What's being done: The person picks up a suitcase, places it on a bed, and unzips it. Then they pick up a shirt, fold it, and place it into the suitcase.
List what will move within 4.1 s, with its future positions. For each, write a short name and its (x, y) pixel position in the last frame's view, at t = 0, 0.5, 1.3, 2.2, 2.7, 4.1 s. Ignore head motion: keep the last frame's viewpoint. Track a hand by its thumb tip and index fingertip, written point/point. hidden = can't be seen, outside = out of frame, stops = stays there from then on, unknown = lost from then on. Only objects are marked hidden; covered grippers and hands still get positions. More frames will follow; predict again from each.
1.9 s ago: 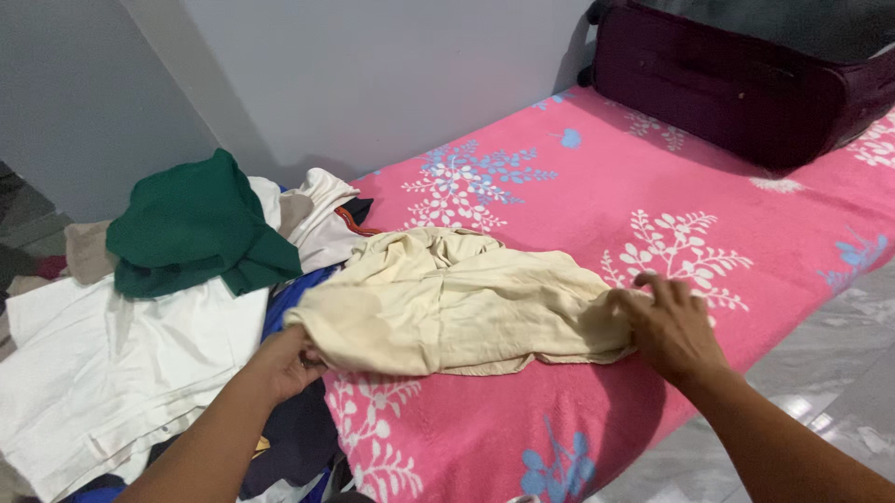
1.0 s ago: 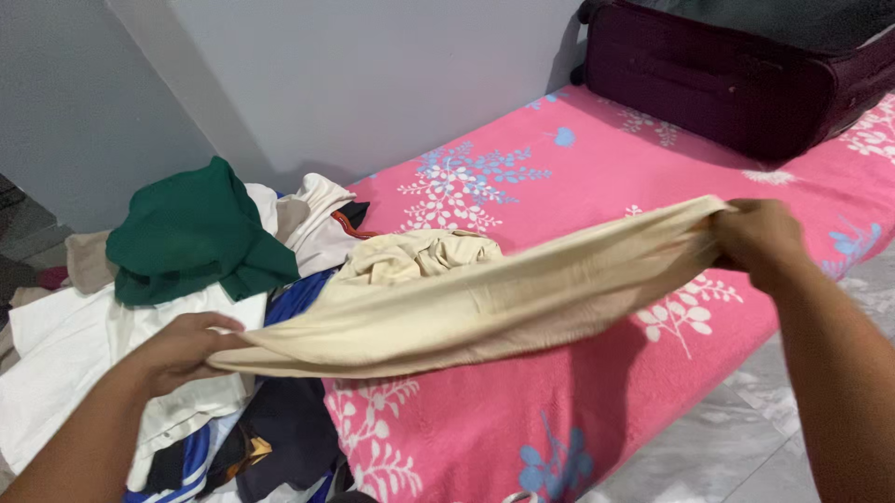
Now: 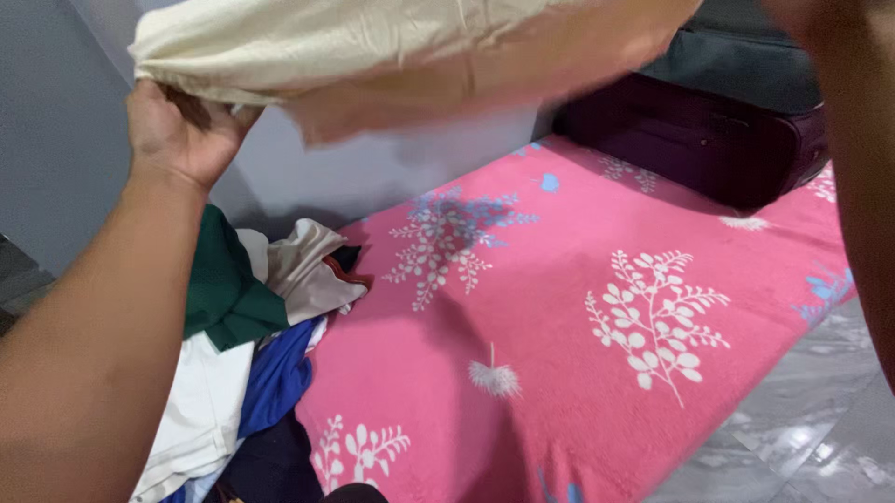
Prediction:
cream sleeveless shirt: (420, 56) (519, 310) (519, 326) (533, 324) (532, 347) (501, 330)
left hand: (158, 63)/(203, 33) (320, 332)/(334, 332) (275, 441)/(289, 425) (330, 392)/(316, 402) (344, 449)/(287, 451) (639, 335)/(636, 328)
right hand: (733, 65)/(709, 64) (768, 300)/(766, 282) (773, 373)/(753, 362) (755, 349)/(769, 359) (743, 401)/(754, 411) (653, 295)/(654, 307)

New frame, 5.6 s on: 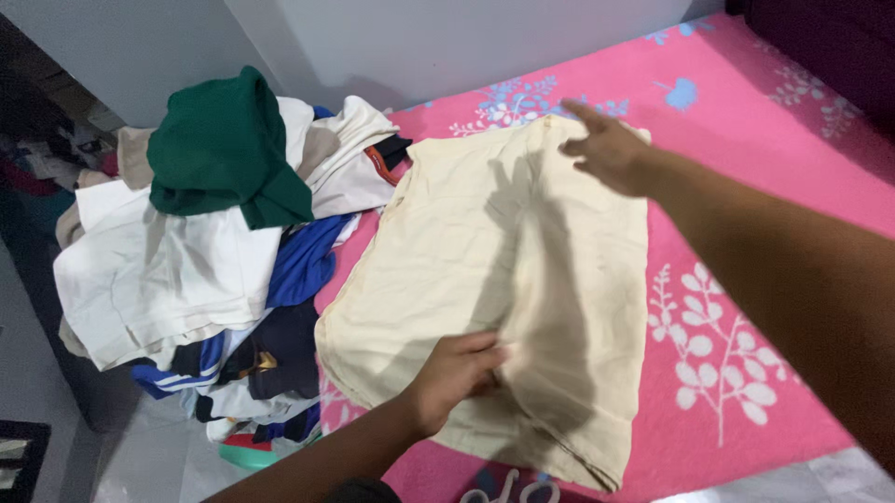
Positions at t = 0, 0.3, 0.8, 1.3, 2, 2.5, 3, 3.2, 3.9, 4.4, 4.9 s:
cream sleeveless shirt: (503, 293) (507, 293) (486, 307) (480, 304) (545, 314) (544, 307) (547, 290) (540, 268) (534, 277) (543, 292) (535, 304)
left hand: (504, 351)/(515, 344) (457, 380)/(470, 380) (347, 329)/(328, 306) (362, 310)/(365, 304) (542, 365)/(543, 363) (482, 228)/(486, 231) (492, 173)/(490, 179) (434, 126)/(438, 133) (482, 87)/(486, 90) (611, 140)/(618, 133) (485, 267)/(472, 239)
right hand: (568, 151)/(567, 107) (563, 268)/(563, 236) (543, 359)/(568, 315) (507, 404)/(525, 350) (586, 367)/(588, 372) (578, 365)/(597, 342) (530, 365)/(543, 373) (461, 326)/(494, 338) (476, 332)/(515, 344) (566, 387)/(576, 405) (591, 367)/(601, 367)

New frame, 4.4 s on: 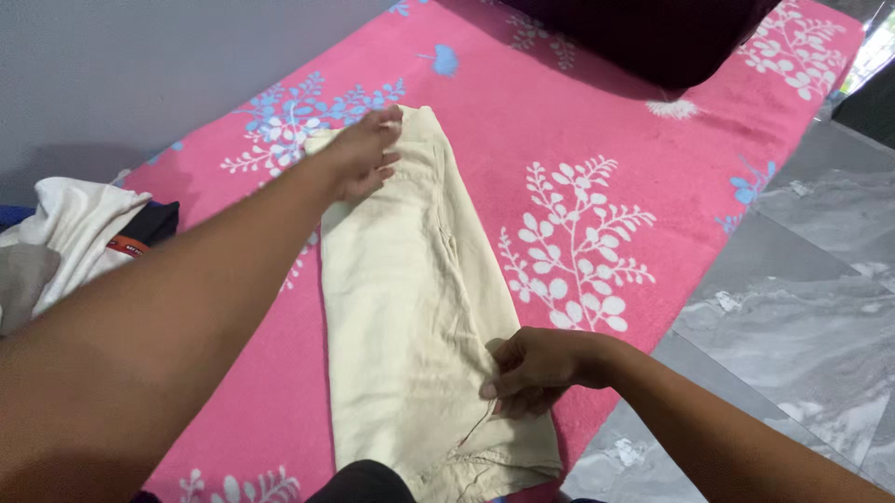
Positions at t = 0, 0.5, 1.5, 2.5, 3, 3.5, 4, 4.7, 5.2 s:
cream sleeveless shirt: (413, 307) (412, 322) (427, 353) (417, 336) (424, 307) (421, 311) (421, 287) (416, 284) (418, 280)
left hand: (396, 130)/(399, 121) (342, 314)/(311, 291) outside/(379, 464) (337, 446)/(335, 460) (360, 420)/(327, 399) (416, 471)/(423, 424) (366, 416)/(364, 403) (393, 430)/(381, 389) (374, 383)/(368, 363)
right hand: (483, 391)/(500, 400) (492, 351)/(498, 343) (557, 439)/(529, 428) (559, 395)/(557, 378) (537, 368)/(525, 339) (526, 423)/(492, 399) (536, 349)/(543, 347) (530, 388)/(519, 349) (527, 317)/(530, 307)

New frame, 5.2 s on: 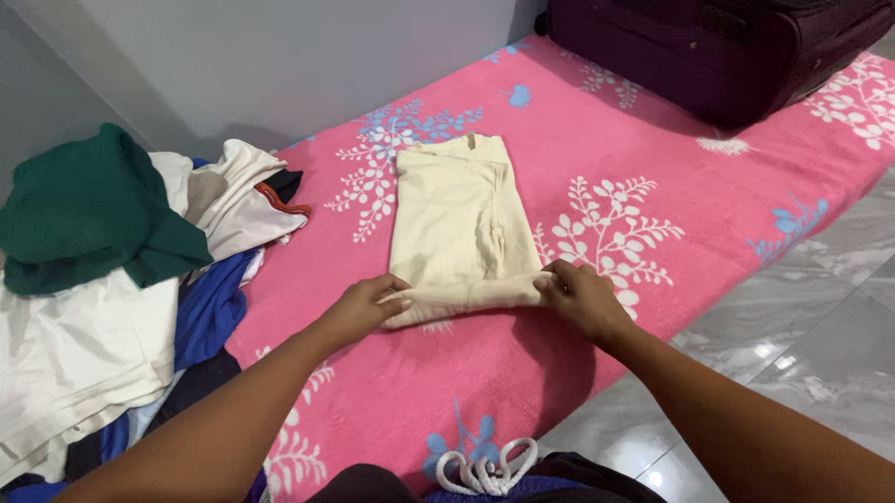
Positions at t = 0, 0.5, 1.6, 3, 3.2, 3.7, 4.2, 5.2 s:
cream sleeveless shirt: (461, 235) (464, 242) (467, 237) (470, 219) (472, 219) (470, 245) (456, 237) (464, 254)
left hand: (412, 302)/(411, 292) (415, 309)/(417, 299) (412, 296)/(406, 282) (431, 265)/(419, 260) (444, 294)/(424, 253) (432, 268)/(425, 292) (427, 250)/(404, 251) (446, 249)/(432, 251)
right hand: (543, 282)/(549, 281) (544, 300)/(541, 291) (545, 277)/(546, 272) (537, 239)/(534, 233) (541, 262)/(535, 229) (534, 242)/(541, 249) (505, 258)/(481, 233) (478, 285)/(467, 241)

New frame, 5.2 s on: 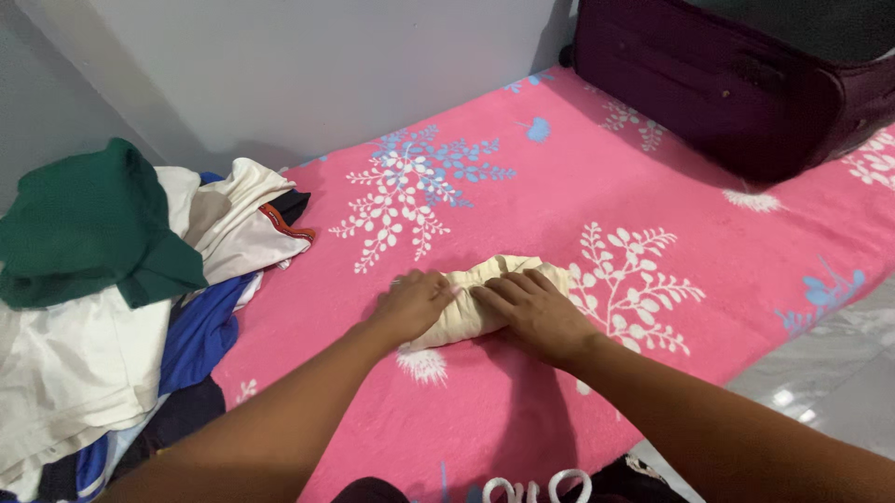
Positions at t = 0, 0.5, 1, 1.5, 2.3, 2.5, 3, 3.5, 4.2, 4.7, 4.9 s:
cream sleeveless shirt: (473, 300) (459, 290) (532, 279) (610, 172) (676, 70) outside outside (665, 10) (643, 31) (677, 3) (677, 3)
left hand: (455, 292)/(440, 291) (405, 318)/(406, 320) (503, 258)/(523, 270) (590, 158)/(580, 176) (671, 41)/(649, 75) (653, 32)/(642, 61) (663, 63)/(652, 75) (664, 77)/(654, 90) (654, 86)/(643, 98) (651, 89)/(646, 94) (629, 109)/(629, 110)
right hand: (486, 339)/(477, 290) (489, 312)/(481, 273) (530, 260)/(525, 269) (636, 153)/(608, 163) (694, 54)/(658, 68) outside outside (668, 16)/(652, 21) (633, 43)/(624, 60) (685, 15)/(675, 32) (711, 36)/(696, 48)

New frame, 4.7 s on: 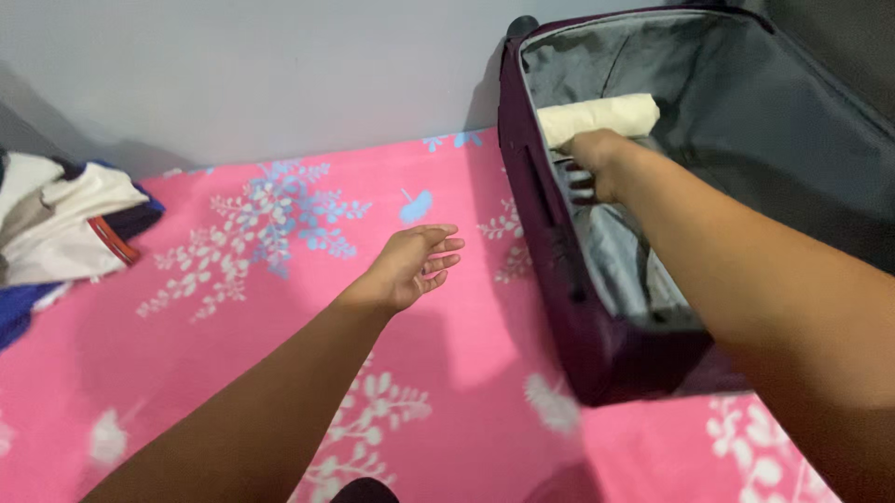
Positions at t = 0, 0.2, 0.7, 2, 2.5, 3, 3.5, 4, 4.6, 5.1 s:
dark green shorts: outside outside outside outside outside outside outside (8, 371) (34, 412) outside
left hand: (444, 232)/(455, 232) (378, 255)/(397, 251) (243, 323)/(266, 321) (97, 324)/(117, 325) (65, 256)/(76, 255) (30, 233)/(37, 238) outside (29, 414)/(40, 354) (29, 285)/(43, 286) outside/(34, 412)
right hand: (564, 147)/(558, 161) (549, 191)/(539, 196) (414, 297)/(436, 270) (216, 351)/(251, 341) (161, 363)/(207, 349) (106, 374)/(161, 357) outside (54, 370)/(77, 349) (195, 345)/(195, 334) (2, 382)/(52, 394)

